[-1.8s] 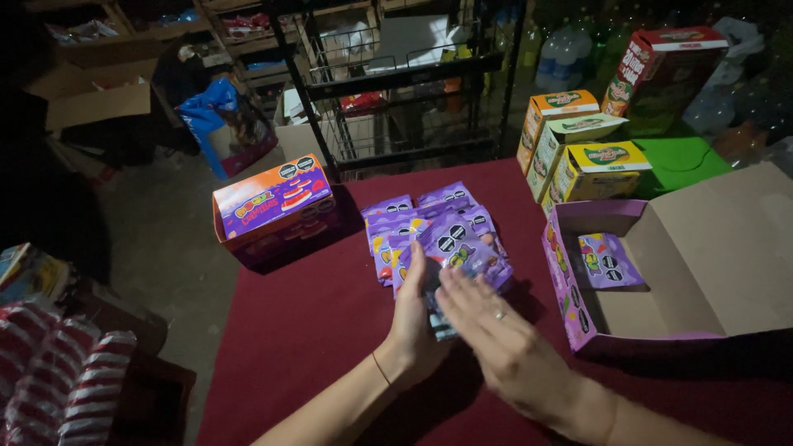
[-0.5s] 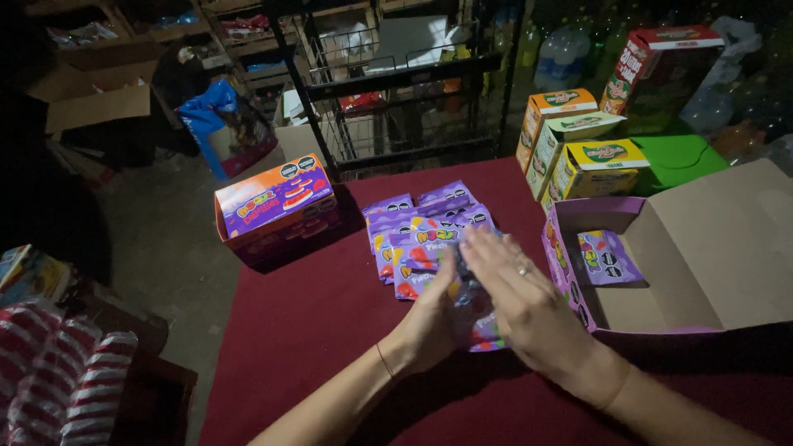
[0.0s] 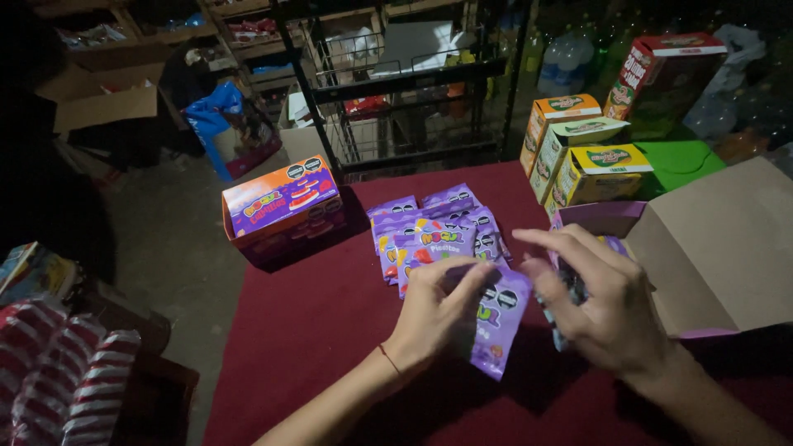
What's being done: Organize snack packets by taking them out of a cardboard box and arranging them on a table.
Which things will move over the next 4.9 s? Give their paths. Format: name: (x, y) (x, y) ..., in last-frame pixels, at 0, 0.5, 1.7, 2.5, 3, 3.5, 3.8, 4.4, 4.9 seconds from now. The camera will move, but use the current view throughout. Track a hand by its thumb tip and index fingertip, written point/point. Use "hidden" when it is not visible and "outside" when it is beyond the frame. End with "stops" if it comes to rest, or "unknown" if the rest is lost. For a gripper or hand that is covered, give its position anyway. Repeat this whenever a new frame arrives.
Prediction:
blue striped cloth: (564, 304) (648, 293) (594, 265) (512, 270) (501, 273) (470, 296) (455, 295) (501, 260) (460, 289)
purple candy packet: (496, 317) (580, 251) hidden (642, 310) stops
purple candy packet: (444, 244) (444, 244) (449, 253) (440, 227) (471, 258) (454, 253) (458, 248) (448, 257) (462, 253)
left hand: (488, 266)/(499, 274) (451, 248)/(446, 217) (452, 281)/(440, 241) (433, 243)/(418, 239) (480, 280)/(479, 267) (444, 249)/(478, 260) (423, 237)/(473, 247) (425, 239)/(469, 236) (421, 239)/(477, 252)
right hand: (533, 275)/(515, 239) (603, 240)/(603, 205) (555, 268)/(564, 205) (512, 279)/(516, 248) (524, 287)/(481, 269) (514, 325)/(447, 285) (474, 327)/(435, 317) (523, 292)/(475, 255) (484, 331)/(435, 304)

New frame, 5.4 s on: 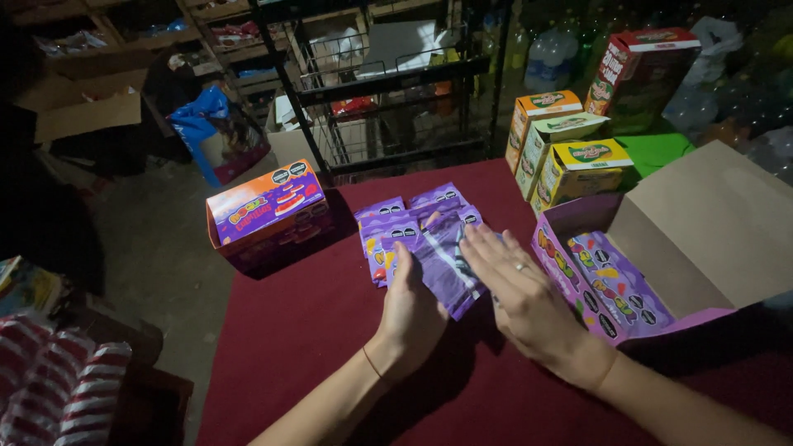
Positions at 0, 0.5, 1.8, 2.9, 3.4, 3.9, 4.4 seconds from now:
blue striped cloth: (473, 258) (449, 287) (518, 291) (456, 282) (471, 262) (441, 305) (450, 285)
purple candy packet: (447, 266) (471, 293) (485, 270) (446, 248) (434, 253) (453, 256) (451, 276)
left hand: (406, 238)/(461, 223) (408, 251)/(487, 243) (460, 263)/(465, 259) (413, 241)/(457, 252) (406, 237)/(437, 223) (407, 244)/(465, 261) (412, 243)/(466, 251)
right hand: (508, 285)/(461, 244) (491, 314)/(437, 280) (484, 275)/(482, 264) (470, 325)/(423, 301) (494, 283)/(462, 247) (473, 318)/(428, 288) (482, 308)/(443, 272)

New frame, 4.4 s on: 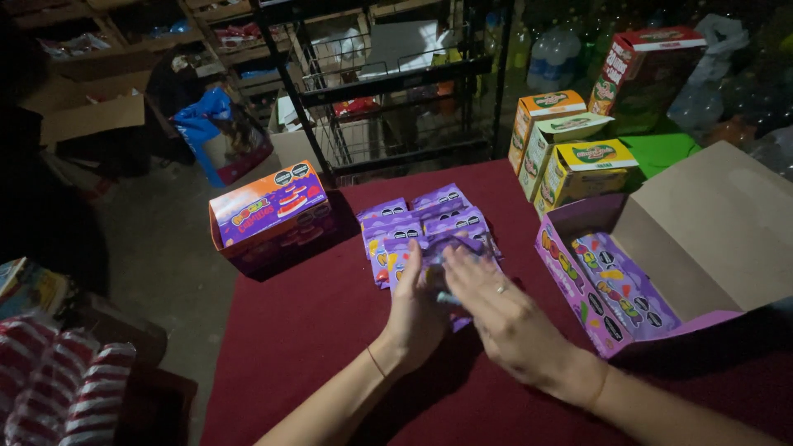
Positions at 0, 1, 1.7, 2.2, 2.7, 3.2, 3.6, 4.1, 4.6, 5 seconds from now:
blue striped cloth: (451, 285) (487, 261) (605, 283) (633, 276) (634, 290) (479, 301) (471, 272) (463, 270) (485, 254) (488, 292)
purple candy packet: (452, 275) (473, 289) (543, 254) (604, 244) (600, 258) stops
purple candy packet: hidden hidden (476, 261) (476, 261) (476, 261) (476, 261) (456, 257) (451, 250) (430, 257) (451, 255)
left hand: (413, 242)/(467, 250) (446, 248)/(455, 270) (445, 258)/(452, 238) (449, 274)/(456, 259) (489, 309)/(462, 252) (464, 287)/(447, 248) (456, 287)/(444, 243) (447, 274)/(447, 256) (409, 239)/(396, 220) (421, 260)/(419, 247)
right hand: (483, 308)/(444, 272) (518, 284)/(481, 241) (571, 245)/(566, 209) (620, 235)/(616, 230) (594, 235)/(631, 204) (493, 313)/(464, 276) (482, 285)/(451, 266) (492, 279)/(460, 254) (503, 272)/(493, 261) (476, 269)/(463, 256)

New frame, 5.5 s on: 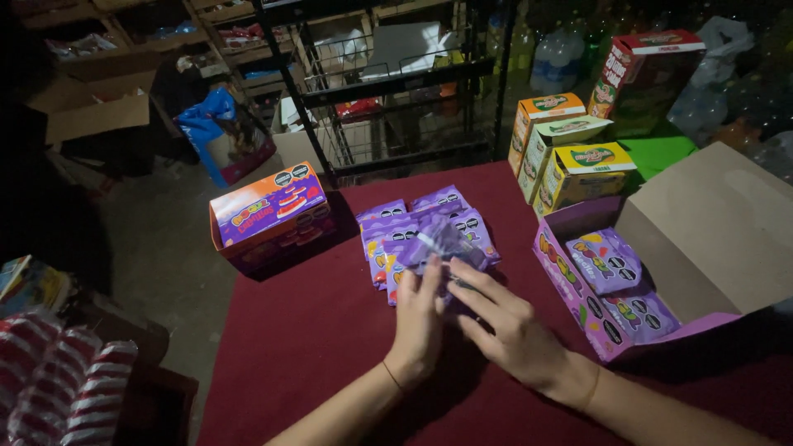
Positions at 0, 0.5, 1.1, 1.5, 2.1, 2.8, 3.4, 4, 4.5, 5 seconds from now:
blue striped cloth: (456, 297) (436, 292) (464, 265) (440, 297) (465, 261) (444, 299) (456, 255) (496, 266) (493, 254) (439, 287)
purple candy packet: (440, 251) (445, 252) (444, 264) (447, 254) (454, 267) (454, 289) (454, 282) (438, 268) (436, 264) (431, 254)
left hand: (439, 262)/(438, 265) (417, 250)/(446, 245) (409, 248)/(440, 240) (425, 250)/(449, 250) (403, 241)/(454, 229) (398, 252)/(483, 248) (403, 249)/(475, 244) (456, 267)/(417, 227) (416, 250)/(415, 289) (399, 239)/(451, 234)
right hand: (460, 312)/(445, 280) (489, 319)/(432, 292) (498, 289)/(452, 259) (484, 323)/(426, 297) (501, 283)/(450, 256) (451, 312)/(426, 273) (472, 285)/(463, 243) (481, 277)/(472, 270) (496, 267)/(485, 240) (469, 317)/(424, 308)

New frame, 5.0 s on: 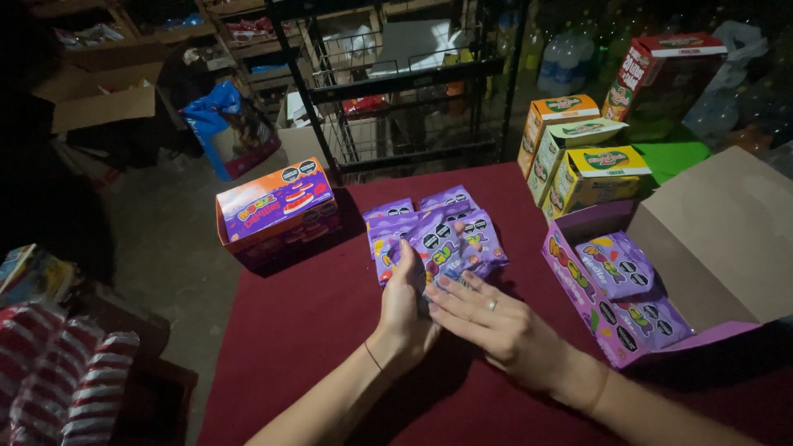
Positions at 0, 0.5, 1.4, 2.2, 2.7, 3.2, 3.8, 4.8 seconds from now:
blue striped cloth: (446, 287) (480, 257) (446, 286) (465, 258) (524, 262) (583, 292) (700, 312) (483, 299)
purple candy packet: (444, 254) (445, 263) (453, 261) (471, 300) (463, 284) (508, 272) (623, 284) (650, 301)
left hand: (406, 238)/(458, 235) (406, 236)/(452, 224) (402, 241)/(480, 244) (445, 251)/(482, 241) (422, 238)/(471, 231) (436, 244)/(466, 221) (424, 246)/(445, 229) (447, 282)/(432, 263)
right hand: (475, 318)/(430, 307) (506, 273)/(475, 249) (484, 318)/(434, 303) (506, 283)/(468, 243) (553, 261)/(513, 242) (549, 257)/(552, 251) (653, 276)/(678, 291) (500, 315)/(473, 268)

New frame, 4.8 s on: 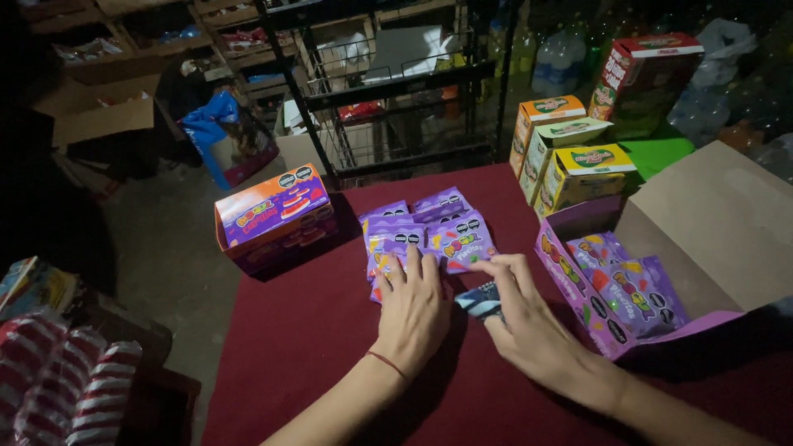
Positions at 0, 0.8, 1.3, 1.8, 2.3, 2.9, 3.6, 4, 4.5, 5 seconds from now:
blue striped cloth: (480, 300) (495, 261) (457, 266) (449, 286) (452, 273) (468, 260) (462, 268) (443, 301) (456, 265) (482, 290)
purple candy packet: (399, 275) (439, 255) (457, 294) (455, 271) (437, 258) (431, 260) (457, 286) (474, 280) (449, 277) (454, 265)
left hand: (444, 284)/(429, 265) (422, 257)/(420, 226) (441, 256)/(462, 250) (418, 250)/(457, 253) (402, 246)/(442, 241) (394, 239)/(435, 226) (420, 249)/(465, 236) (407, 251)/(479, 275) (399, 240)/(467, 235) (427, 258)/(428, 228)
right hand: (497, 315)/(469, 269) (502, 278)/(472, 270) (496, 289)/(460, 264) (486, 332)/(427, 306) (485, 310)/(437, 302) (507, 276)/(466, 252) (497, 286)/(454, 255) (484, 314)/(429, 291) (493, 310)/(454, 257) (478, 294)/(466, 258)

